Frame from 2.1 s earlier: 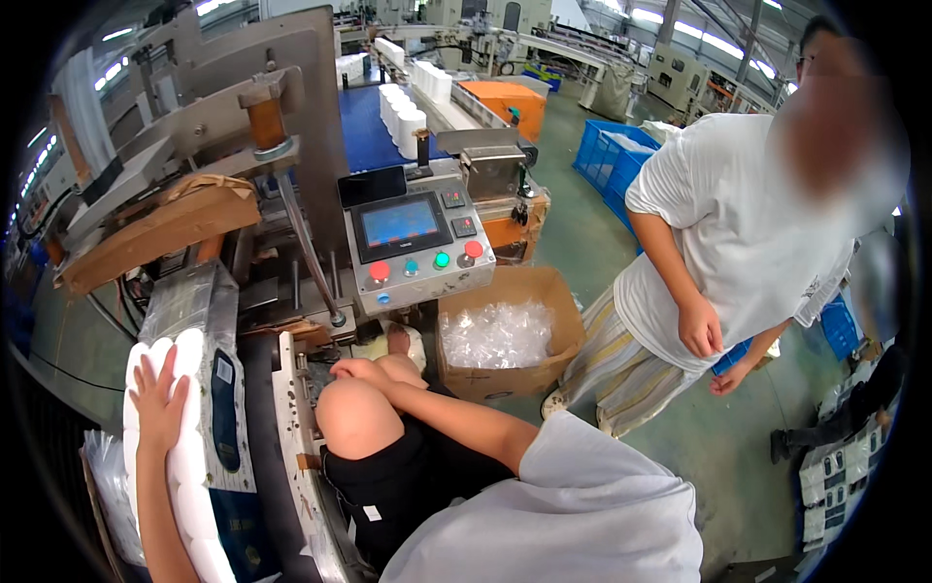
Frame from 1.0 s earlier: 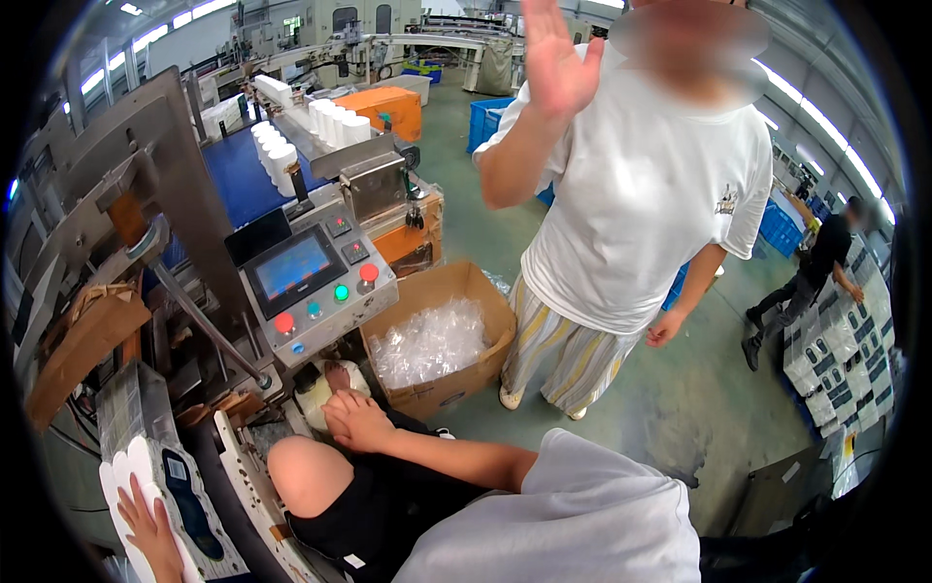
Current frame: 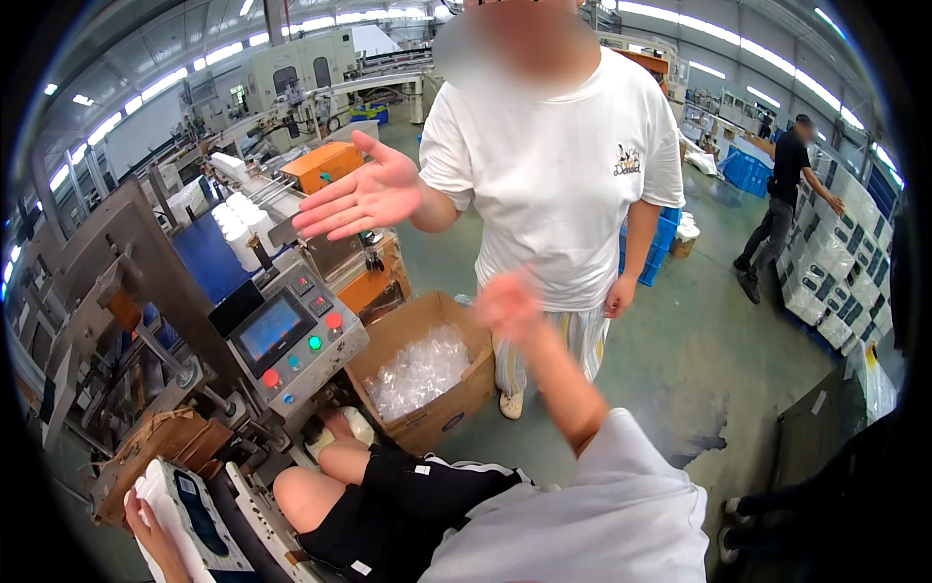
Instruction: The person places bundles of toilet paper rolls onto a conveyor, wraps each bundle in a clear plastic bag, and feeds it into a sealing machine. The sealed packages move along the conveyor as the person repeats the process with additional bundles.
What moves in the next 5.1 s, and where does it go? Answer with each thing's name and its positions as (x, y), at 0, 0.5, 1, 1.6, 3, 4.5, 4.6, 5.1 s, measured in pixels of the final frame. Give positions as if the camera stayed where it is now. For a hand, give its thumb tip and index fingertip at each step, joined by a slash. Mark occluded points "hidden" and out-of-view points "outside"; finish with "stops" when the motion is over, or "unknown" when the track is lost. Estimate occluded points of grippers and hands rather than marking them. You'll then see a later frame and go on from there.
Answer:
wrapped pack of toilet paper rolls: (182, 525) (186, 524) (187, 528) (203, 560) outside hidden hidden hidden
clear plastic bag with blue print: hidden hidden hidden hidden hidden outside outside (216, 559)
left hand: (142, 506)/(130, 493) (161, 502)/(168, 526) (169, 506)/(173, 526) (179, 524)/(178, 540) unknown
right hand: (519, 269)/(493, 300) (591, 262)/(579, 304) (548, 291)/(538, 326) (482, 270)/(447, 249) (222, 445)/(222, 452) (211, 496)/(218, 503) (209, 508)/(216, 515) (185, 439)/(201, 447)

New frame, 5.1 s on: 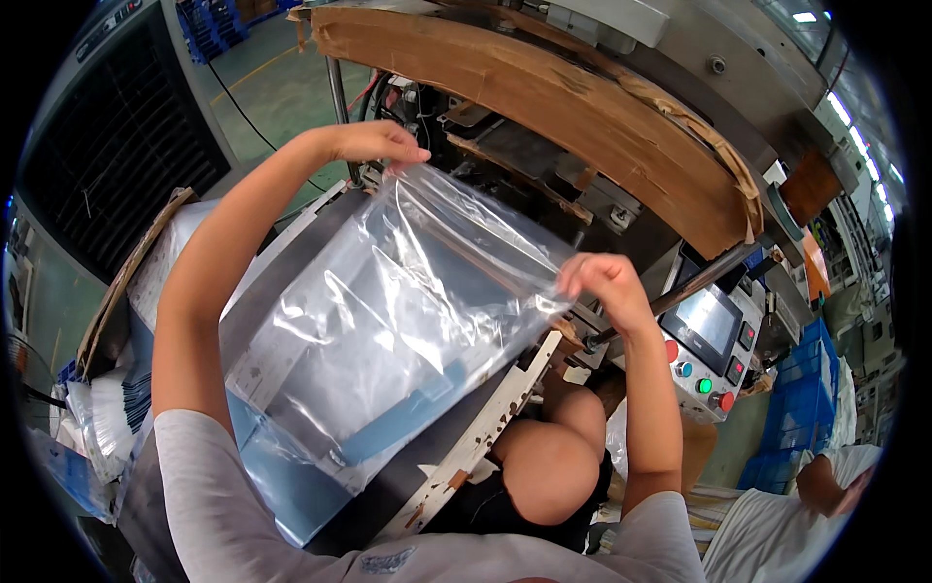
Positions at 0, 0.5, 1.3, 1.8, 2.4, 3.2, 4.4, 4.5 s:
clear plastic bag with blue print: (382, 335) (436, 283) (415, 263) (432, 273) hidden hidden (417, 255) (417, 264)
left hand: (423, 159)/(396, 171) (469, 78)/(461, 85) (471, 79)/(471, 56) (483, 276)/(475, 221) unknown
right hand: (580, 267)/(573, 293) (607, 161)/(611, 156) (601, 149)/(611, 138) (583, 362)/(580, 345) (542, 374)/(535, 367) (537, 377)/(531, 369) (582, 373)/(581, 332) (588, 369)/(590, 320)

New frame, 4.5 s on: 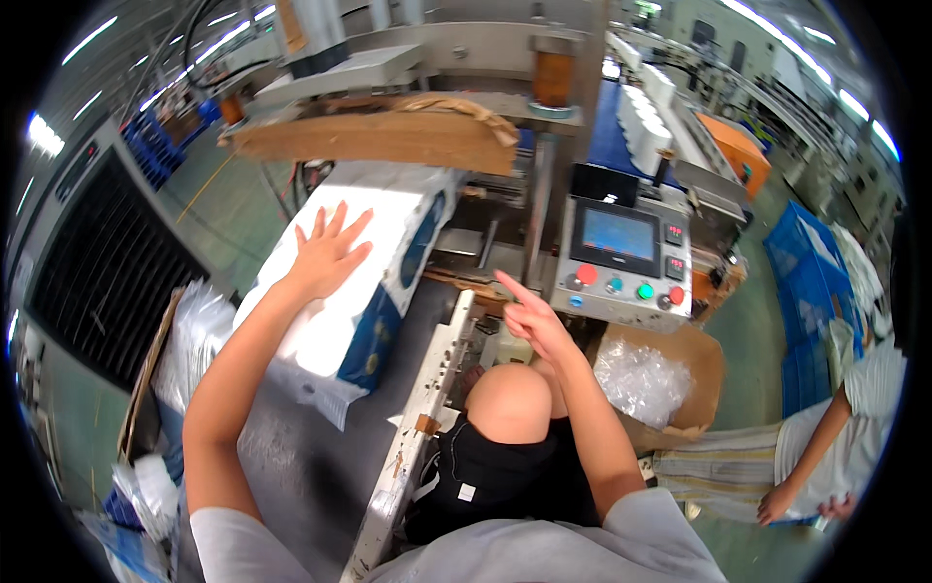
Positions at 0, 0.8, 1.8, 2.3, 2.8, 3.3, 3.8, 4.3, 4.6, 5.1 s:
clear plastic bag with blue print: (352, 274) (340, 295) hidden hidden (318, 339) stops
clear plastic bag with blue print: hidden hidden hidden hidden hidden hidden (326, 280) (387, 310) (383, 341) (436, 310)
left hand: (369, 249)/(369, 216) (329, 296)/(330, 263) unknown
right hand: (509, 310)/(501, 275) (553, 362)/(544, 340) (545, 405)/(542, 391) (547, 405)/(543, 395) (549, 411)/(547, 401) (577, 410)/(573, 402) (487, 347)/(480, 290) (579, 347)/(572, 337) (590, 359)/(577, 362) (598, 378)/(590, 372)

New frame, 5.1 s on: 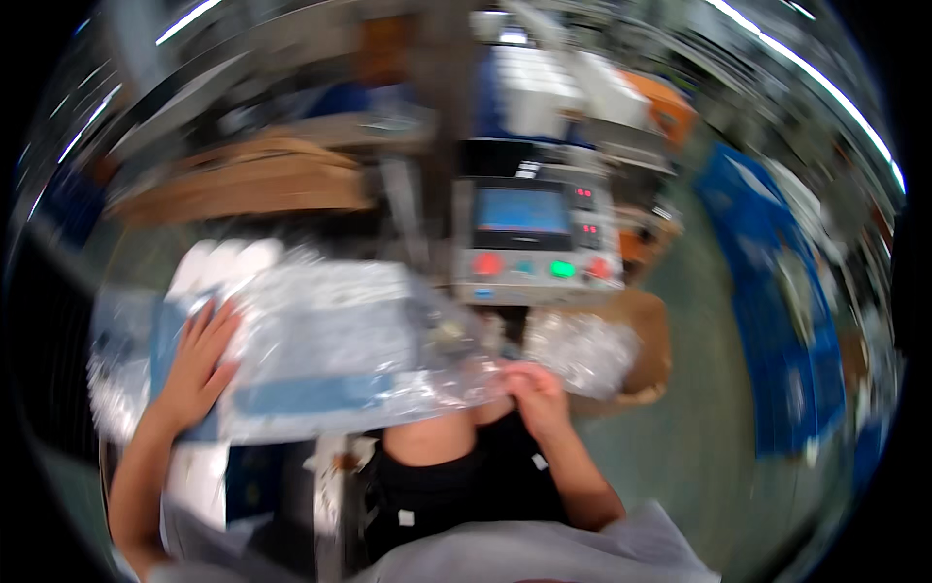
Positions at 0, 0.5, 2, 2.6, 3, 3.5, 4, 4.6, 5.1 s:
clear plastic bag with blue print: (306, 350) (502, 369) (527, 436) (528, 440) (532, 434) (565, 446) (549, 433) (533, 435) (525, 433)
left hand: (230, 371)/(233, 323) (352, 316)/(371, 264) (420, 349)/(429, 331) (418, 361)/(423, 344) (418, 349)/(415, 333) unknown
right hand: (509, 379)/(498, 373) (602, 436)/(589, 420) (585, 487)/(570, 477) (585, 488)/(568, 477) (582, 488)/(566, 478) stops

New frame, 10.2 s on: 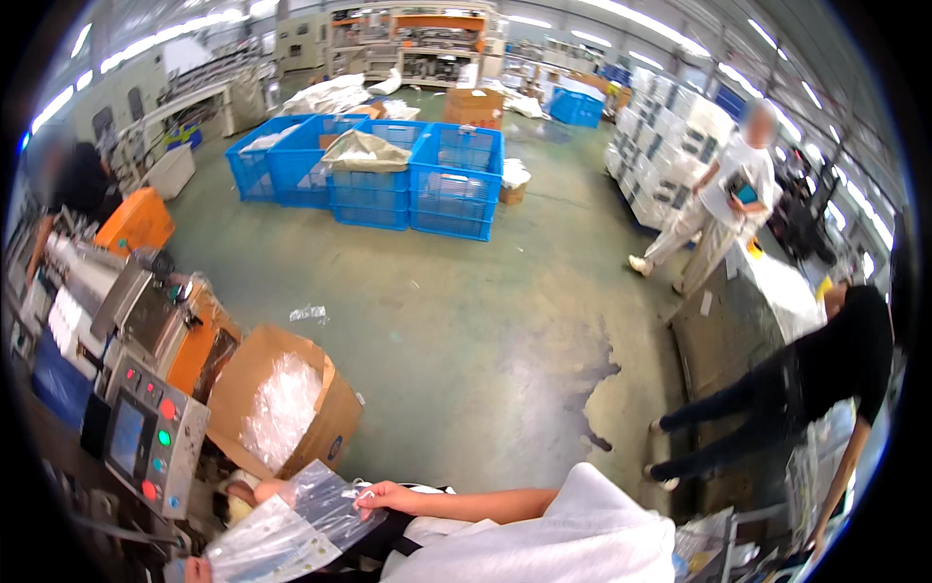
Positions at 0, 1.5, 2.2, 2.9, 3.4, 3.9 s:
clear plastic bag with blue print: (280, 536) (268, 537) (259, 534) (254, 539) (249, 537) hidden
right hand: (361, 501)/(357, 507) (364, 496)/(358, 506) (364, 497)/(356, 504) (371, 492)/(365, 498) (359, 475)/(362, 485) (218, 517)/(223, 519)

